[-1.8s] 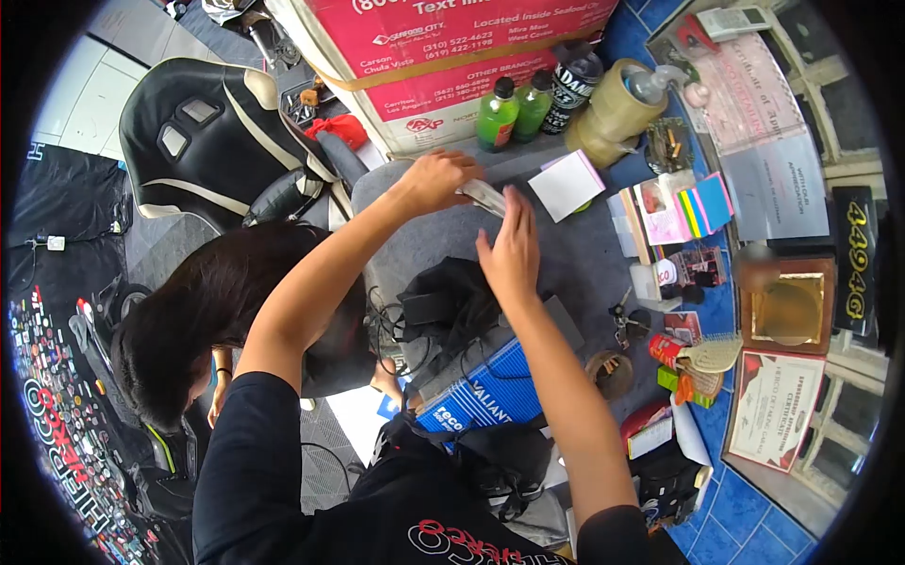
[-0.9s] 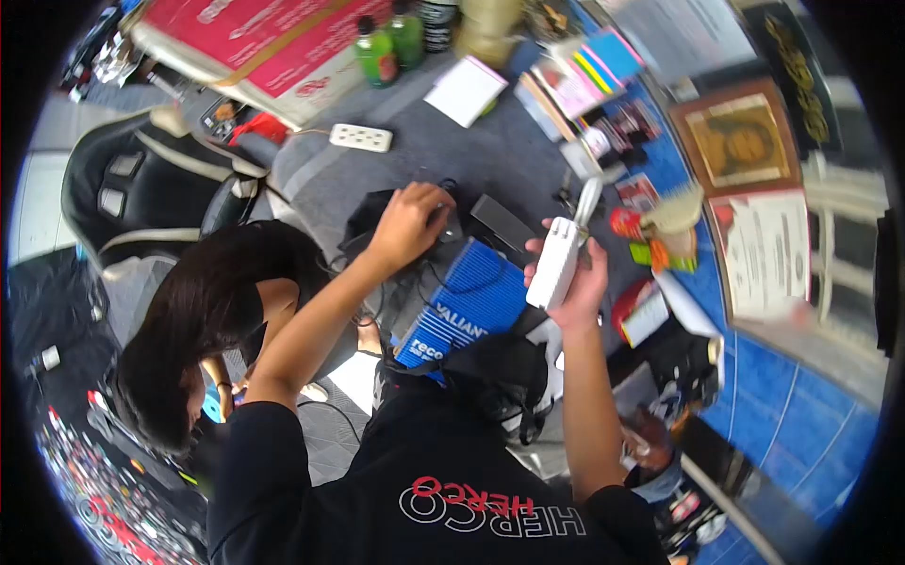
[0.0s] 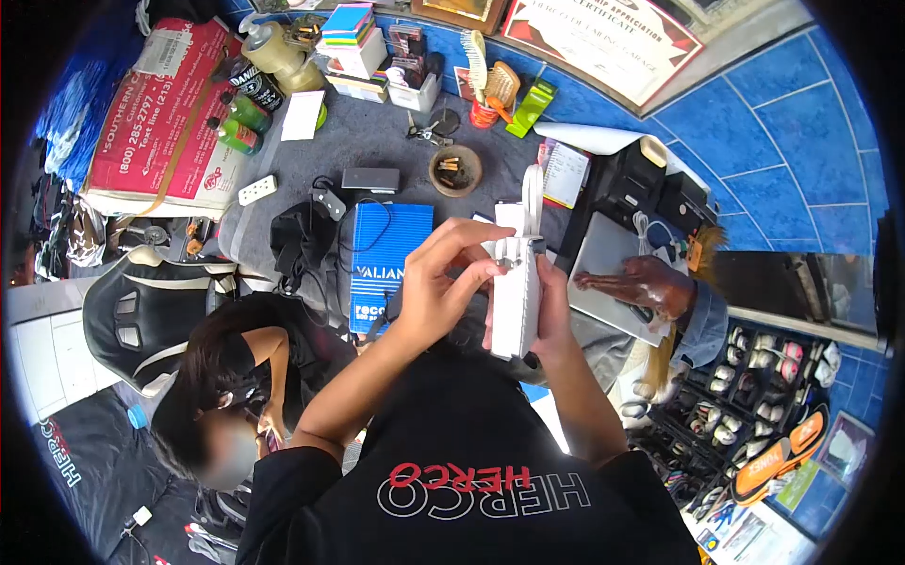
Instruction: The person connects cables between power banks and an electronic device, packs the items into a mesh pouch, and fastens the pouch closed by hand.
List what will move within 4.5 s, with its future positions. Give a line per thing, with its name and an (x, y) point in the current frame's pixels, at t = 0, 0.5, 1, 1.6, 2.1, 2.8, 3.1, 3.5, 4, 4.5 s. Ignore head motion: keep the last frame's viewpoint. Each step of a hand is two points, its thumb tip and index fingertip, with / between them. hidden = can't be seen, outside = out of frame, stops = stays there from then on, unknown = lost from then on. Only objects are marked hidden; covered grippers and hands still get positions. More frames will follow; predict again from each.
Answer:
white power bank with looped cables: (515, 297) (562, 349) (620, 432) (557, 394) (427, 345) (469, 366) (460, 367) (437, 367) (466, 373) (419, 342)
left hand: (501, 263)/(506, 234) (566, 321)/(555, 265) (586, 492)/(611, 466) (548, 474)/(533, 375) (395, 316)/(441, 317) (491, 396)/(473, 321) (398, 323)/(501, 318) (387, 320)/(485, 323) (416, 326)/(495, 336) (412, 314)/(423, 320)
right hand: (551, 258)/(499, 258) (594, 303)/(534, 305) (621, 447)/(582, 385) (546, 378)/(543, 335) (492, 339)/(496, 334) (531, 320)/(546, 312) (528, 312)/(537, 309) (524, 319)/(527, 315) (509, 343)/(498, 330) (513, 309)/(529, 294)

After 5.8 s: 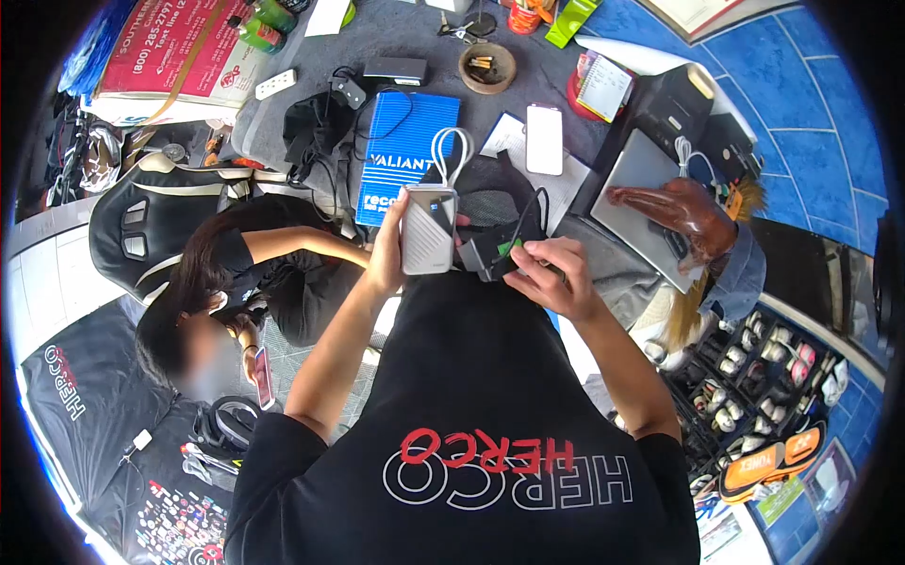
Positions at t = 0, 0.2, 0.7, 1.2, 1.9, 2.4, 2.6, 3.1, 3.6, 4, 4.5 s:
white power bank with looped cables: (427, 230) (441, 245) (448, 243) (426, 241) (466, 254) (468, 270) (478, 278) (492, 268) (500, 258) (482, 224) (471, 202)
black electronic device with fan grille: (495, 250) (503, 255) (525, 202) (513, 212) hidden hidden hidden hidden hidden hidden hidden
short black cable: (540, 202) (543, 191) (516, 260) (501, 277) hidden hidden hidden hidden hidden hidden hidden
left hand: (399, 186)/(449, 200) (405, 189)/(465, 203) (401, 181)/(495, 206) (382, 186)/(467, 202) (468, 270)/(474, 210) (440, 222)/(506, 245) (457, 229)/(512, 246) (468, 198)/(528, 221) (476, 195)/(532, 219) (448, 181)/(484, 183) (419, 168)/(460, 163)
right hand: (511, 270)/(517, 253) (514, 275)/(538, 234) (552, 218)/(517, 225) (533, 221)/(516, 224) (566, 254)/(567, 230) (548, 236)/(539, 220) (527, 231)/(526, 203) (529, 208)/(527, 197) (537, 194)/(543, 190) (523, 257)/(544, 240) (509, 255)/(528, 245)

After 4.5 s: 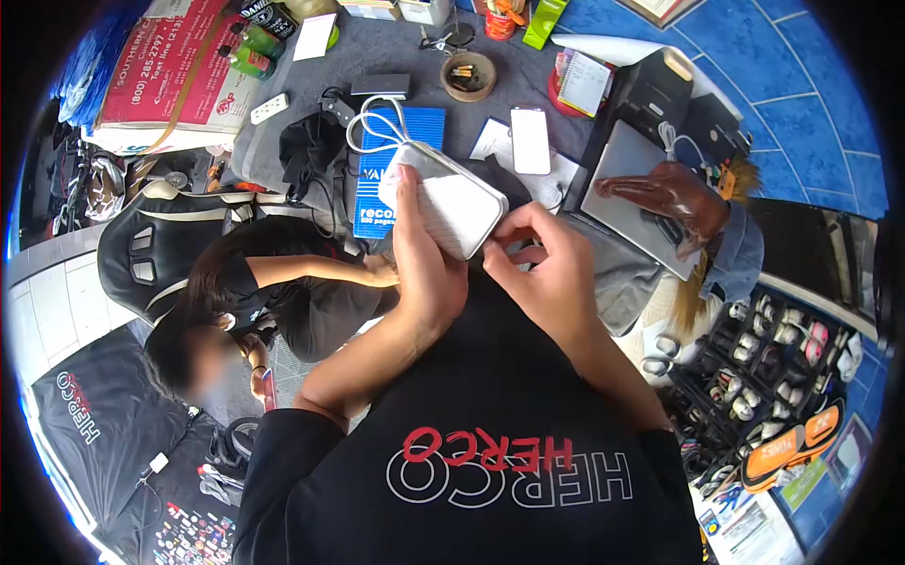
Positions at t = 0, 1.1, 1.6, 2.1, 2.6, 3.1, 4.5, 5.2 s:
white power bank with looped cables: (447, 201) (523, 238) (511, 281) (524, 285) (536, 280) (538, 285) (623, 229) (614, 272)
left hand: (396, 173)/(435, 165) (474, 236)/(453, 269) (470, 302)/(455, 254) (467, 311)/(470, 273) (491, 303)/(498, 255) (496, 299)/(496, 254) (383, 140)/(391, 162) (326, 141)/(363, 158)
right hand: (489, 248)/(506, 237) (496, 306)/(510, 177) (495, 335)/(486, 222) (513, 317)/(499, 223) (524, 318)/(520, 222) (519, 332)/(520, 223) (652, 230)/(598, 180) (613, 308)/(599, 226)

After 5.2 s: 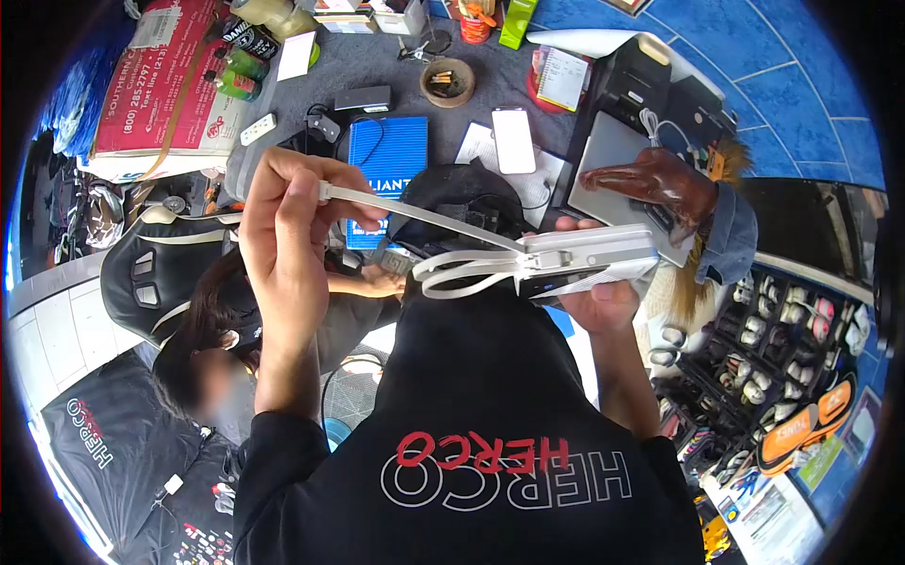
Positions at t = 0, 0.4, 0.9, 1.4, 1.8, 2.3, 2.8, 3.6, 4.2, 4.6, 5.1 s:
white power bank with looped cables: (585, 260) (588, 253) (517, 276) (541, 282) (512, 277) (544, 275) (569, 279) (593, 281) (586, 291) (605, 289) (629, 287)
black electronic device with fan grille: (478, 222) (478, 222) (478, 222) (478, 222) (478, 222) (497, 209) (576, 185) (560, 224) (561, 235) (548, 232) (530, 171)
short black cable: (542, 202) (542, 202) (542, 202) (542, 202) (542, 202) (542, 202) hidden hidden hidden hidden (582, 202)
left hand: (291, 160)/(327, 172) (316, 178)/(336, 200) (340, 149)/(360, 167) (470, 218)/(472, 233) (504, 229)/(492, 237) (503, 237)/(475, 205) (490, 250)/(487, 226) (493, 269)/(533, 225) (483, 294)/(533, 241) (505, 309)/(530, 207) (480, 214)/(492, 148)
right hand: (597, 299)/(575, 217) (610, 282)/(580, 212) (531, 301)/(519, 247) (539, 257)/(544, 261) (504, 246)/(504, 234) (546, 240)/(541, 238) (559, 263)/(555, 236) (588, 274)/(587, 253) (576, 277)/(578, 261) (593, 262)/(595, 234) (622, 211)/(613, 206)

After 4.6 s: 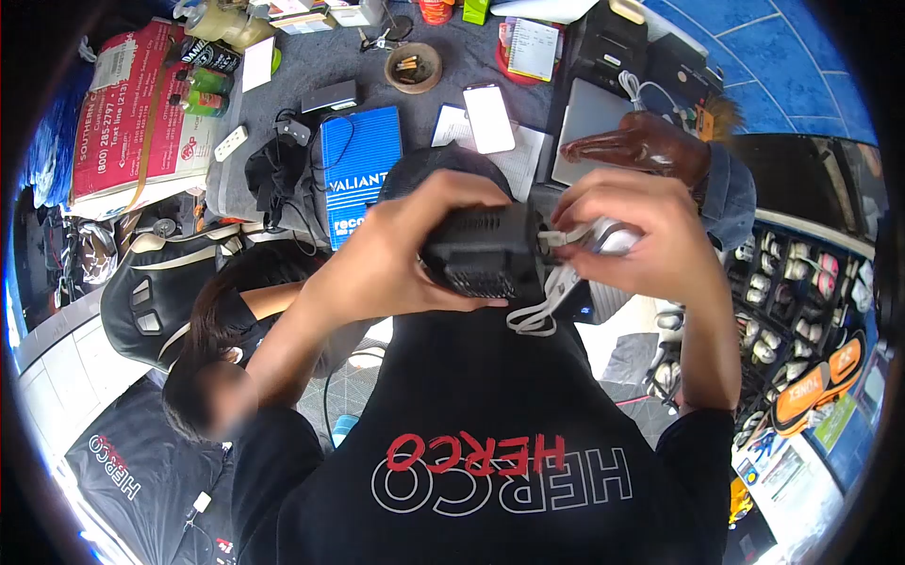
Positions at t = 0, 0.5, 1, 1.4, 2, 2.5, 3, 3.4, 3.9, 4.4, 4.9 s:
white power bank with looped cables: (590, 278) (614, 278) (606, 301) (598, 316) (588, 306) (613, 281) (638, 259) (608, 254) (602, 253) (583, 250) (579, 249)
black electronic device with fan grille: (484, 251) (435, 185) (430, 220) (443, 276) (423, 215) (377, 178) (448, 209) (452, 216) stops
short black cable: hidden (556, 184) (564, 200) (570, 217) (518, 194) (481, 179) (488, 253) (511, 228) (494, 257) (521, 283) (520, 275)
left hand: (483, 308)/(494, 198) (438, 215)/(447, 138) (410, 210)/(452, 139) (443, 252)/(455, 139) (480, 222)/(388, 129) (357, 193)/(375, 137) (430, 218)/(438, 190) (514, 222)/(507, 213) (486, 249)/(479, 241) (496, 291)/(493, 272) (500, 246)/(508, 242)
right hand: (575, 249)/(572, 219) (599, 193)/(589, 186) (584, 211)/(579, 215) (580, 221)/(571, 221) (577, 214)/(569, 225) (614, 187)/(593, 203) (624, 214)/(603, 222) (628, 210)/(589, 211) (622, 192)/(607, 194) (592, 188)/(585, 182) (584, 189)/(589, 184)

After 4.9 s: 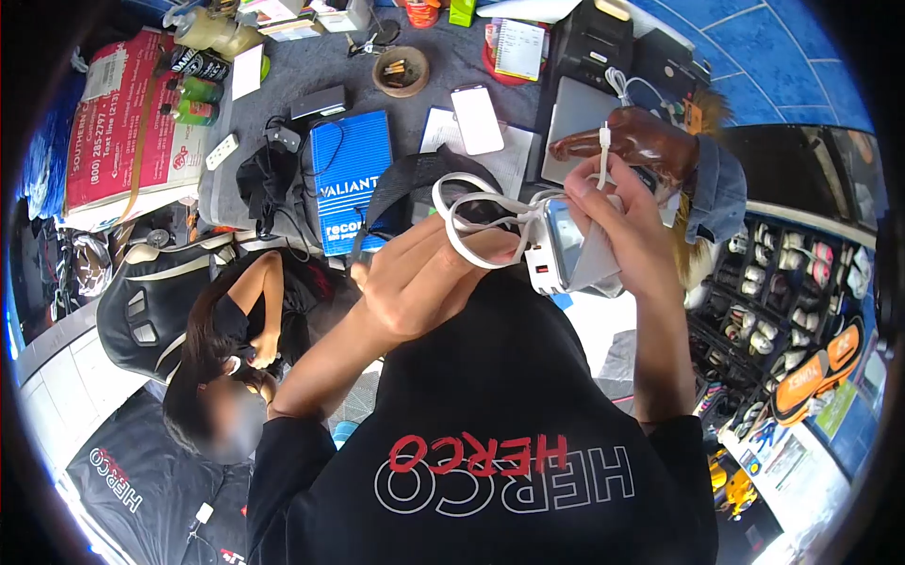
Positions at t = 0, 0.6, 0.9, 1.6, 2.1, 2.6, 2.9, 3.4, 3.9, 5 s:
white power bank with looped cables: (568, 244) (563, 239) (560, 245) (625, 242) (611, 244) (604, 242) (600, 242) (598, 243) (597, 242) (626, 294)
black electronic device with fan grille: (460, 212) (460, 212) (460, 212) (459, 226) (473, 233) (473, 233) (474, 233) (475, 235) (476, 238) (450, 531)
short black cable: (510, 271) (509, 261) (509, 257) (544, 241) (528, 256) (521, 253) (514, 255) (507, 261) (501, 259) (646, 425)
left hand: (489, 243)/(497, 239) (496, 257)/(500, 235) (515, 273)/(491, 236) (486, 251)/(471, 194) (492, 258)/(483, 199) (493, 260)/(483, 200) (496, 263)/(485, 200) (498, 266)/(488, 204) (498, 267)/(486, 204) outside
right hand: (571, 184)/(577, 179) (557, 183)/(569, 184) (560, 177)/(558, 181) (619, 145)/(581, 160) (607, 155)/(573, 166) (603, 152)/(570, 159) (600, 152)/(568, 159) (607, 155)/(573, 157) (600, 157)/(566, 161) (642, 167)/(571, 212)

